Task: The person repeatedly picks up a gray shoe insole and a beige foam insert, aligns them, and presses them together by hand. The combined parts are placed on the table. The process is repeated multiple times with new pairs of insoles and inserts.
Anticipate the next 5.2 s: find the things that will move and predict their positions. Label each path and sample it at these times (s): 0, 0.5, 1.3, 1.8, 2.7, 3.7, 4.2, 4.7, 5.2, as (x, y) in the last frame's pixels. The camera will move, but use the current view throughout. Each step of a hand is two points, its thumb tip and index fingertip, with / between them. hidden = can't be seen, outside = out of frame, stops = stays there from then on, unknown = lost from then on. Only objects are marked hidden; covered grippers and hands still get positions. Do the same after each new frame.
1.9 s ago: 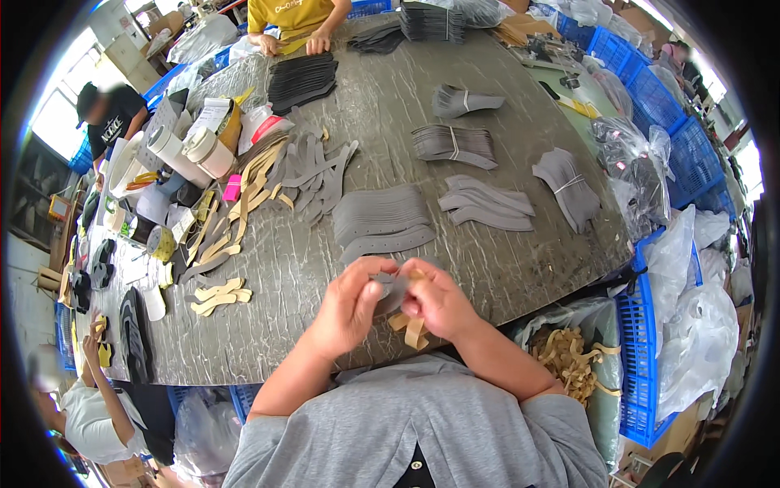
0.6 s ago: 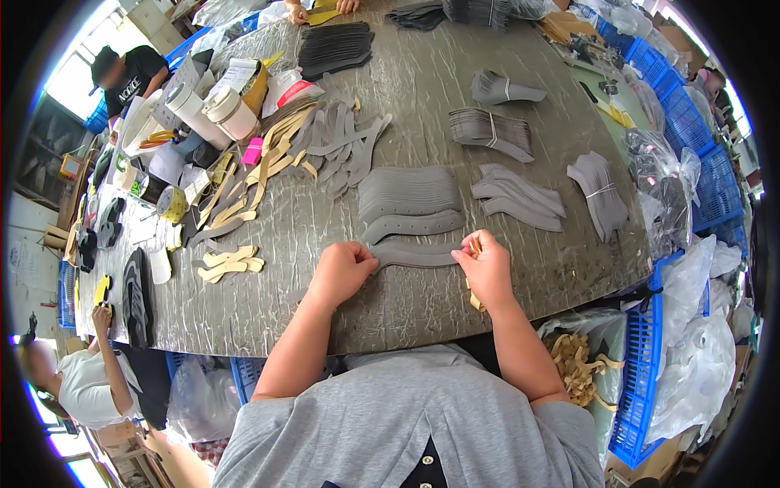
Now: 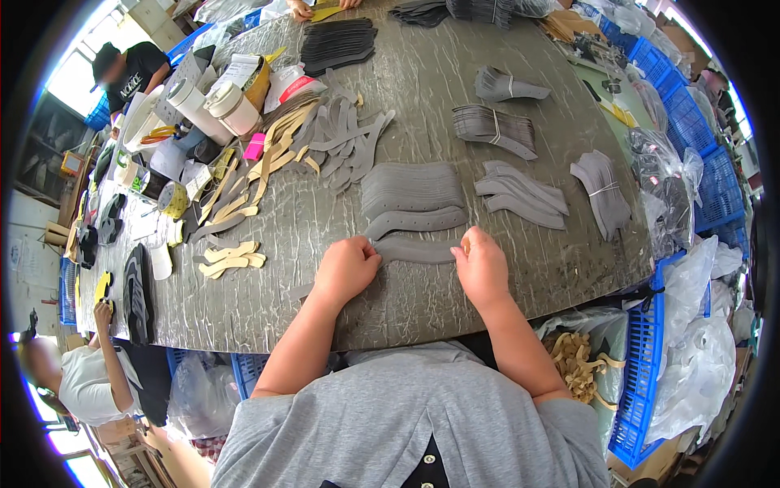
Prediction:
gray curved adhesive strip: (416, 251) (412, 248) (523, 211) (523, 211) (523, 211) (523, 211) (523, 211) (523, 211) hidden
gray curved adhesive strip: hidden hidden hidden hidden (431, 308) (419, 247) (418, 247) (417, 243) (516, 199)
bunch of tan backing paper: (467, 248) (497, 280) hidden hidden (444, 296) (478, 242) (489, 257) (501, 274) (571, 250)
bunch of light gray strips: (301, 292) (312, 289) (337, 284) (347, 288) (326, 247) (299, 286) (301, 288) (304, 290) (320, 289)
left hand: (377, 258)/(368, 257) (376, 257)/(369, 257) (431, 286)/(408, 229) (452, 333)/(437, 237) (415, 278)/(416, 266) (375, 252)/(369, 252) (376, 252)/(369, 253) (375, 250)/(371, 249) (404, 257)/(391, 223)
right hand: (454, 251)/(467, 244) (431, 259)/(449, 253) (452, 251)/(449, 245) (411, 290)/(403, 285) (460, 260)/(451, 257) (461, 241)/(467, 240) (459, 240)/(469, 237) (433, 248)/(446, 240) (517, 212)/(518, 204)

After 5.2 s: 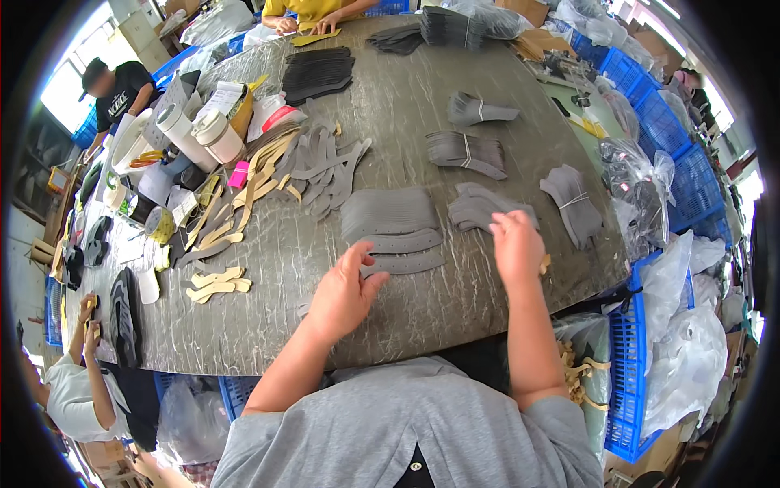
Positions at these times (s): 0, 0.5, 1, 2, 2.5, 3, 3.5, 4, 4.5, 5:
gray curved adhesive strip: hidden hidden (394, 288) (407, 267) (397, 264) (396, 264) (393, 264) (424, 260) (491, 251) (489, 256)
bunch of tan backing paper: (544, 261) (485, 292) (407, 327) hidden hidden hidden hidden hidden hidden hidden
bunch of light gray strips: (305, 310) (334, 297) hidden hidden hidden hidden hidden hidden hidden hidden
left hand: (383, 277)/(369, 246) (425, 343)/(414, 253) (412, 316)/(409, 260) (350, 272)/(347, 274) (355, 271)/(350, 270) (356, 274)/(351, 273) (356, 274)/(350, 272) (398, 259)/(394, 252) (449, 238)/(443, 229) (446, 237)/(439, 231)
right hand: (489, 229)/(490, 222) (387, 306)/(381, 299) (398, 293)/(396, 294) (519, 295)/(518, 296) (436, 258)/(443, 250) (436, 258)/(443, 252) (420, 269)/(420, 255) (446, 268)/(449, 255) (488, 269)/(494, 245) (482, 275)/(488, 247)

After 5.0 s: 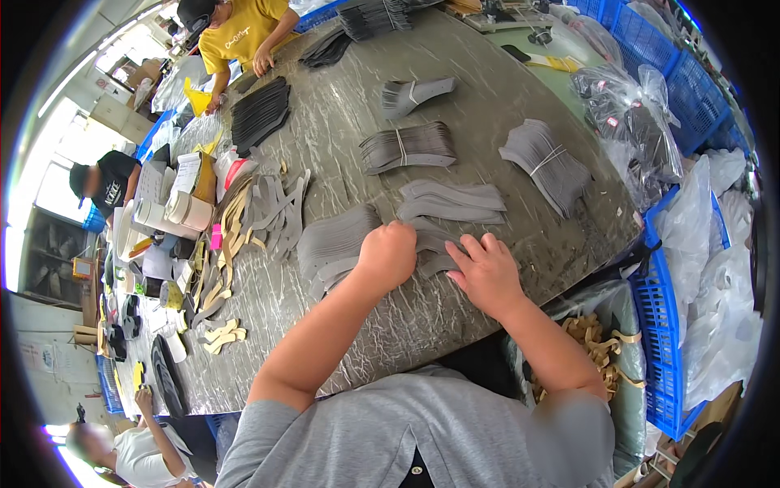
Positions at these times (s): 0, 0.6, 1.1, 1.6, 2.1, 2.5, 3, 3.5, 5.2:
gray curved adhesive strip: (445, 261) (445, 262) (442, 260) (447, 211) (445, 222) stops
gray curved adhesive strip: hidden hidden hidden hidden hidden hidden (339, 340) (340, 326) (374, 313)
bunch of light gray strips: hidden hidden hidden (285, 336) (275, 346) (303, 346) hidden hidden (282, 355)
left hand: (409, 246)/(401, 240) (403, 240)/(396, 241) (401, 272)/(413, 243) (345, 288)/(334, 261) (356, 331)/(328, 285) (401, 395)/(387, 321) (309, 324)/(312, 299) (296, 337)/(292, 333) (336, 319)/(331, 317)
right hand: (454, 277)/(452, 247) (453, 276)/(452, 247) (454, 271)/(454, 245) (435, 226)/(429, 203) (371, 337)/(364, 303) (371, 361)/(371, 356) (361, 333)/(353, 338) (460, 256)/(467, 264) (410, 303)/(421, 292)

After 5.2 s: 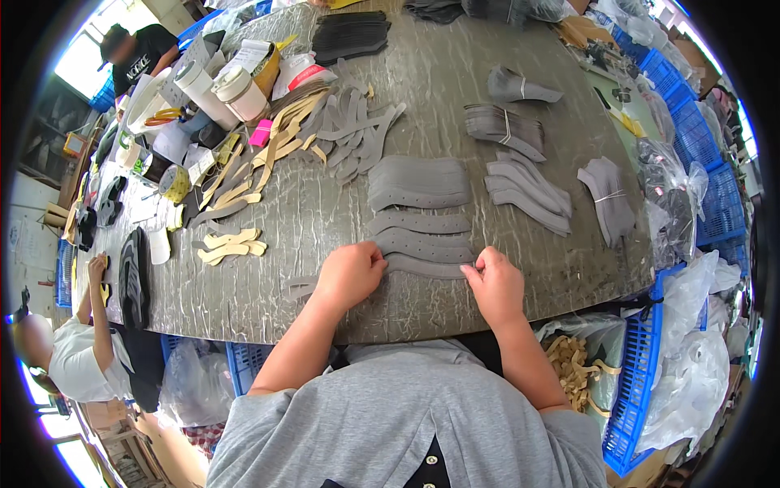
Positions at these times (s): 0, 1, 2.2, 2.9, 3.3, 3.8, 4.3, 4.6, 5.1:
gray curved adhesive strip: (427, 268) (532, 210) stops
bunch of tan backing paper: hidden hidden hidden (536, 248) (495, 290) (481, 255) (478, 254) (477, 254) (496, 263)
bunch of light gray strips: (302, 287) (349, 272) (376, 275) hidden hidden hidden hidden (296, 272) (319, 273)
left hand: (381, 264)/(374, 260) (453, 338)/(455, 242) (441, 347)/(458, 252) (379, 254)/(375, 251) (373, 249)/(372, 246) (375, 246)/(372, 242) (377, 247)/(374, 243) (377, 248)/(374, 243) (384, 245)/(384, 233)
right hand: (465, 270)/(480, 263) (415, 290)/(410, 283) (414, 290)/(413, 292) (568, 229)/(567, 238) (491, 247)/(487, 246) (463, 257)/(471, 249) (464, 255)/(473, 247) (463, 255)/(473, 247) (483, 252)/(484, 248)

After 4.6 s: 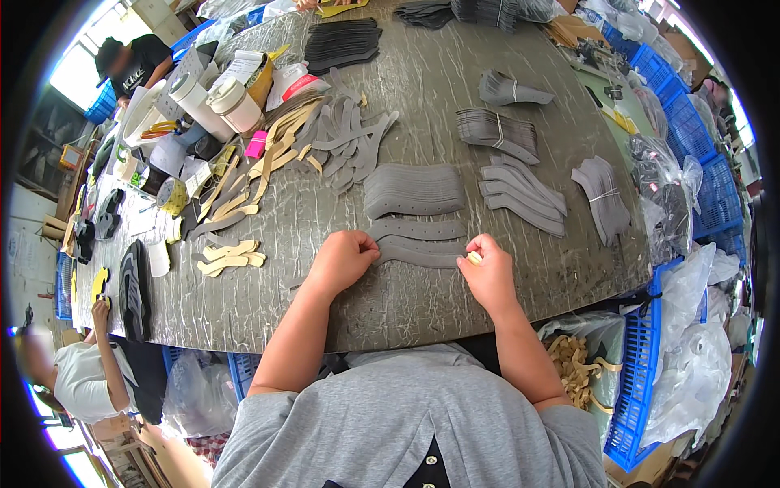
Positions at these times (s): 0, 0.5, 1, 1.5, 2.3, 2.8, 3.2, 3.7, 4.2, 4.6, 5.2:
gray curved adhesive strip: (419, 257) (431, 255) (525, 214) (525, 214) (525, 214) (525, 214) (525, 214) (525, 214) (525, 214) (525, 214) hidden
gray curved adhesive strip: hidden hidden hidden (418, 307) (430, 315) (418, 258) (422, 251) (418, 249) (420, 249) (427, 251) (525, 214)
bunch of tan backing paper: (474, 257) (493, 266) (471, 286) (440, 312) (442, 324) (506, 282) (478, 284) (471, 274) (461, 262) (480, 281) (455, 303)
bunch of light gray strips: (295, 282) (318, 283) (355, 283) hidden hidden hidden hidden hidden hidden hidden (362, 274)
left hand: (375, 255)/(371, 251) (382, 252)/(381, 240) (462, 320)/(447, 236) (429, 278)/(430, 246) (423, 289)/(438, 278) (358, 252)/(357, 253) (375, 247)/(372, 248) (374, 248)/(368, 249) (375, 250)/(368, 248) (377, 249)/(374, 247) (456, 305)/(438, 215)
right hand: (460, 259)/(469, 251) (479, 255)/(480, 252) (437, 279)/(434, 276) (440, 278)/(439, 282) (441, 281)/(435, 279) (514, 244)/(507, 247) (466, 256)/(473, 256) (460, 248)/(470, 249) (457, 250)/(471, 247) (466, 254)/(468, 248) (451, 267)/(448, 262)

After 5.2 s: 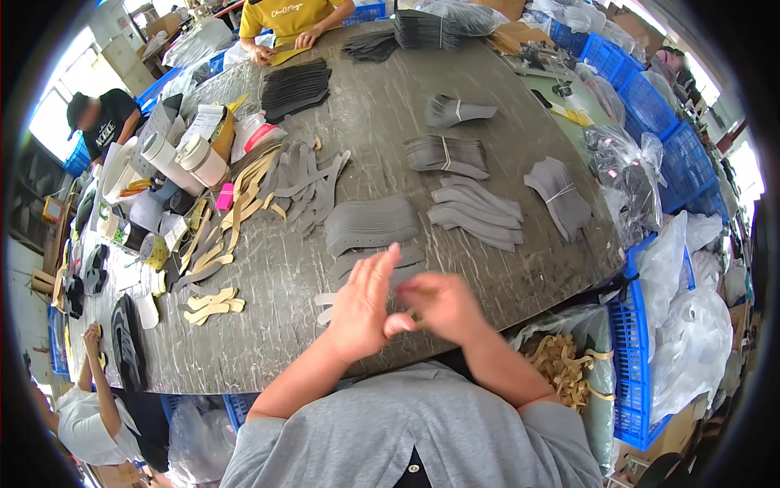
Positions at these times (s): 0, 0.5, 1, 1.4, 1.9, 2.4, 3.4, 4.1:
gray curved adhesive strip: hidden hidden hidden hidden (390, 340) (436, 338) (377, 277) (379, 277)
bunch of tan backing paper: (420, 323) (412, 312) (402, 301) (407, 301) (410, 336) (450, 325) hidden hidden
bunch of light gray strips: (325, 307) (334, 310) (323, 299) (314, 291) (303, 280) (345, 274) hidden (276, 318)
left hand: (415, 324)/(388, 245) (417, 348)/(397, 252) (395, 353)/(393, 249) (400, 356)/(401, 251) (389, 296)/(398, 279) (421, 310)/(430, 298) (335, 283)/(330, 280) (341, 285)/(336, 284)
right hand: (411, 290)/(409, 286) (382, 311)/(378, 310) (381, 305)/(381, 308) (386, 307)/(385, 308) (411, 287)/(399, 288) (462, 294)/(455, 295) (420, 270)/(424, 263) (418, 271)/(424, 267)

